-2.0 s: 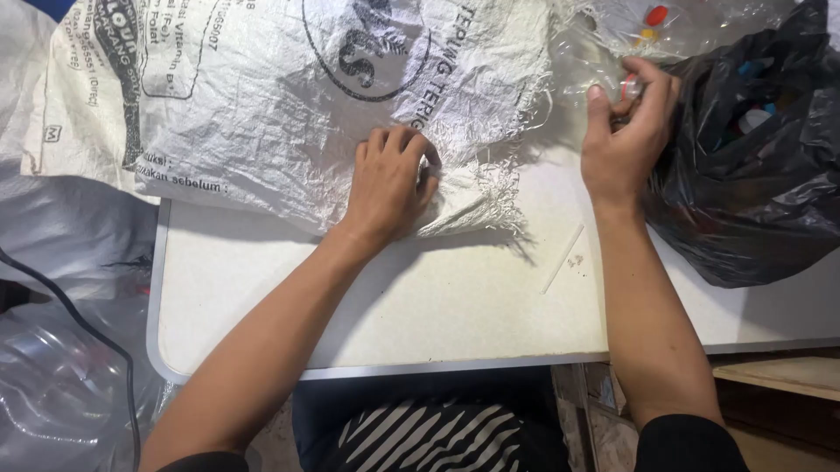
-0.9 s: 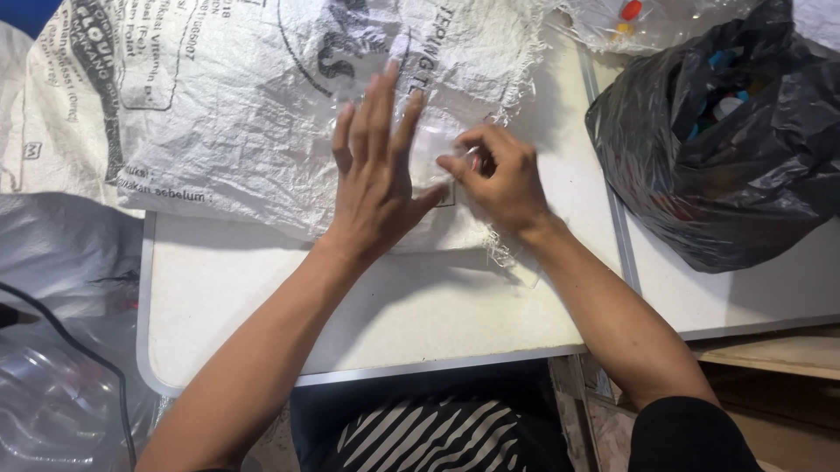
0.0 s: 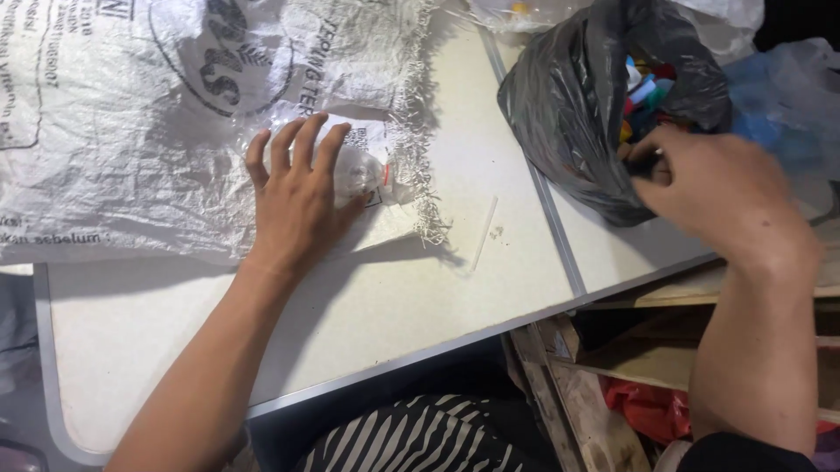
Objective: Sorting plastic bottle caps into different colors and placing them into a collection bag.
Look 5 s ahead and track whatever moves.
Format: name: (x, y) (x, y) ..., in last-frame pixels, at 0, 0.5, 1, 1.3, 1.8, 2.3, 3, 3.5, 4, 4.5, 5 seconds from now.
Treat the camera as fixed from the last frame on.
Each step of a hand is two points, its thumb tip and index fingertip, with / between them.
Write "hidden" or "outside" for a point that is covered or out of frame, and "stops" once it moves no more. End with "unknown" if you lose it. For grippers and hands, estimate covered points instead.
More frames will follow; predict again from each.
red bottle cap: hidden hidden hidden hidden hidden hidden (690, 52) (689, 55) (687, 57) (733, 17) (408, 123)
blue bottle cap: hidden hidden hidden hidden (686, 41) (649, 63) stops
right hand: (643, 187)/(650, 154) (696, 81)/(699, 66) (665, 82)/(671, 62) (665, 89)/(682, 75) (680, 64)/(697, 29) (684, 95)/(673, 59) (714, 46)/(697, 35) (665, 60)/(663, 48) (670, 71)/(679, 50) (720, 17)/outside (411, 132)/(398, 110)

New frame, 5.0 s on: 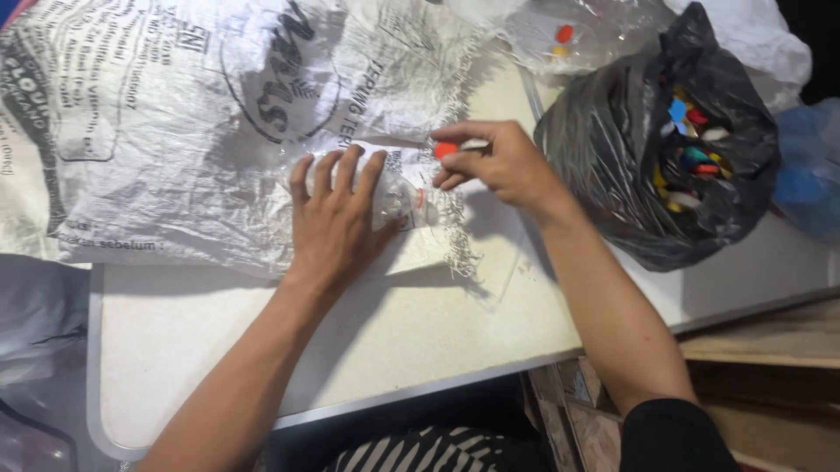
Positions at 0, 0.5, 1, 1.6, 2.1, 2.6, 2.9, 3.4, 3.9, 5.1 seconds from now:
clear plastic bottle: (357, 189) (354, 191) (354, 194) (355, 194) (353, 192) (354, 191) (354, 189) (356, 179) (357, 177) (388, 106)
red bottle cap: (445, 151) (431, 201) (422, 199) (424, 201) (424, 197) (422, 193) (424, 200) (428, 184) (431, 183) (465, 139)
left hand: (396, 225)/(377, 153) (401, 222)/(376, 152) (402, 222)/(376, 156) (402, 226)/(376, 155) (403, 225)/(375, 156) (407, 225)/(375, 159) (409, 224)/(377, 159) (409, 221)/(379, 157) (409, 222)/(379, 154) (403, 210)/(398, 190)
right hand: (448, 159)/(437, 139) (434, 190)/(424, 195) (428, 196)/(420, 182) (423, 223)/(420, 189) (420, 213)/(421, 192) (420, 203)/(426, 202) (423, 190)/(424, 204) (418, 192)/(422, 195) (416, 190)/(432, 194) (446, 151)/(468, 127)

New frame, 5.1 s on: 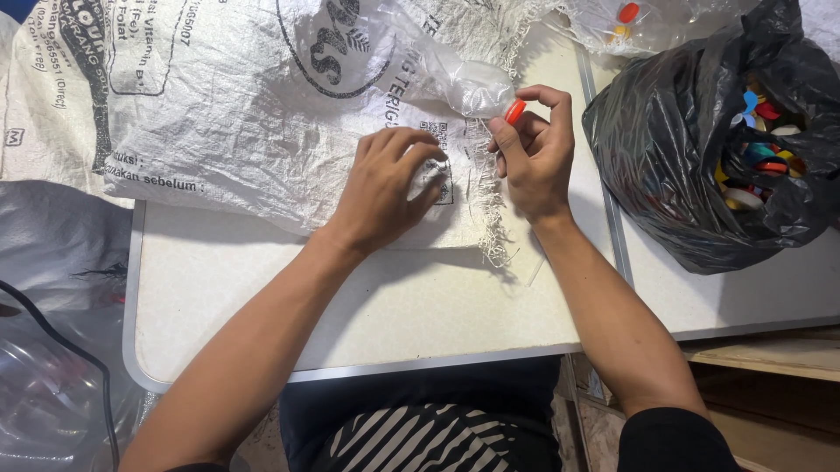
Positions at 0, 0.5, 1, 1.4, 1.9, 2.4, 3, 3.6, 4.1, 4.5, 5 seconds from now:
clear plastic bottle: (440, 68) (447, 65) (443, 67) (448, 68) (493, 39) (527, 31) (542, 41) (550, 45) (562, 52) (570, 48) (601, 30)
red bottle cap: (514, 111) (521, 110) (514, 112) (518, 111) (539, 96) (556, 82) (543, 93) (548, 94) (558, 91) (572, 87) (591, 68)
left hand: (440, 179)/(438, 158) (439, 203)/(439, 176) (441, 204)/(442, 179) (442, 205)/(441, 178) (444, 210)/(442, 181) (444, 210)/(443, 182) (443, 207)/(442, 180) (464, 156)/(462, 135) (513, 85)/(520, 44) (518, 49)/(526, 27) (548, 55)/(552, 20)
right hand: (493, 122)/(520, 100) (499, 121)/(526, 95) (500, 120)/(518, 97) (502, 117)/(521, 97) (519, 98)/(543, 85) (542, 83)/(562, 72) (530, 91)/(554, 88) (531, 94)/(552, 89) (543, 93)/(559, 90) (555, 91)/(566, 94) (572, 84)/(585, 73)

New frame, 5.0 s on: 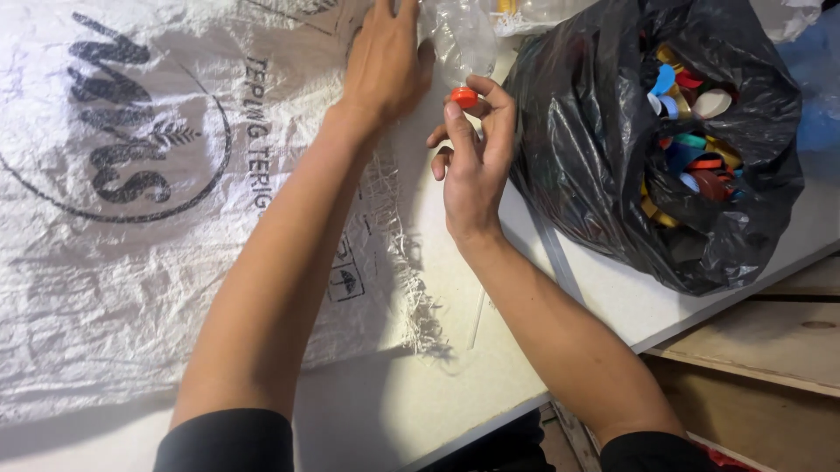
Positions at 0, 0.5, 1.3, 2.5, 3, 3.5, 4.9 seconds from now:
clear plastic bottle: (462, 39) (487, 25) (454, 2) hidden outside stops
red bottle cap: (462, 98) (461, 73) (427, 11) hidden outside stops
white woven flour sack: (125, 223) (125, 223) (125, 223) (125, 223) (99, 232) (82, 240) (73, 222)
left hand: (424, 47)/(415, 2) (420, 41)/(418, 5) outside/(410, 7) unknown
right hand: (450, 107)/(466, 82) (455, 115)/(481, 65) (430, 46)/outside (340, 155)/(341, 146) (341, 191)/(346, 179) (324, 192)/(348, 181) (375, 289)/(360, 258)

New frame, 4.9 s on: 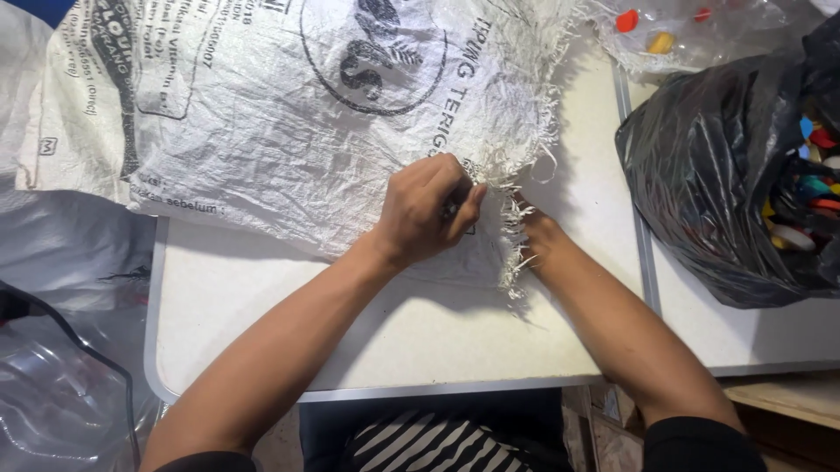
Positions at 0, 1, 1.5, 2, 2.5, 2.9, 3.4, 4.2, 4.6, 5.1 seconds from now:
clear plastic bottle: hidden hidden hidden (568, 149) (511, 130) (452, 143) (469, 108) (472, 149) (477, 152) (476, 159)
white woven flour sack: (335, 115) (347, 124) (338, 134) stops
left hand: (485, 188)/(458, 193) (472, 182)/(453, 189) (461, 169)/(446, 185) (490, 202)/(476, 189) (508, 201)/(481, 140) (452, 136)/(427, 106) (446, 133)/(395, 97) (486, 184)/(483, 132) stops
right hand: (489, 254)/(487, 223) (480, 169)/(476, 124) (520, 140)/(516, 88) (557, 187)/(589, 123) (500, 184)/(533, 88) (459, 213)/(475, 127) (531, 142)/(535, 115) (520, 157)/(532, 151) (535, 150)/(547, 131) (631, 136)/(631, 129)

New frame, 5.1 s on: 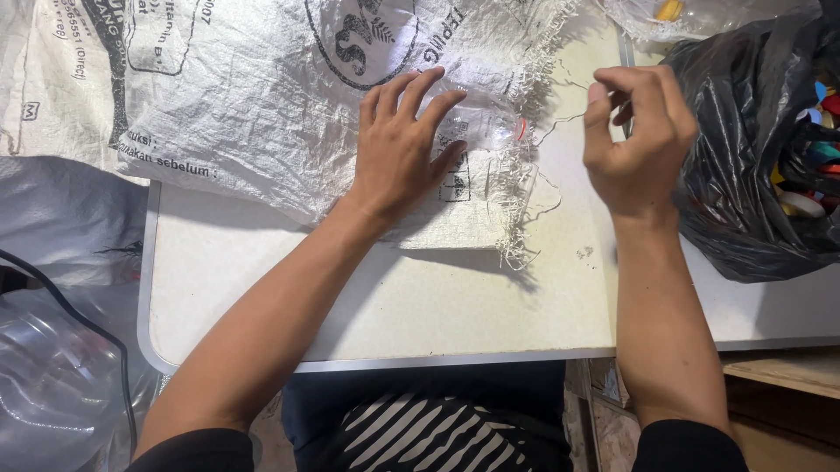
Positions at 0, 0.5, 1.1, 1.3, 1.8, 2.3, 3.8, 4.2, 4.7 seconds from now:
black plastic bag of caps: (755, 151) (755, 151) (755, 151) (755, 151) (755, 151) (792, 160) (764, 148) (761, 147) (771, 146)
right hand: (601, 90)/(602, 83) (567, 123)/(578, 105) (551, 134)/(565, 109) (554, 133)/(568, 109) (630, 109)/(652, 60) (720, 122)/(748, 92) outside (791, 139)/(817, 112) outside

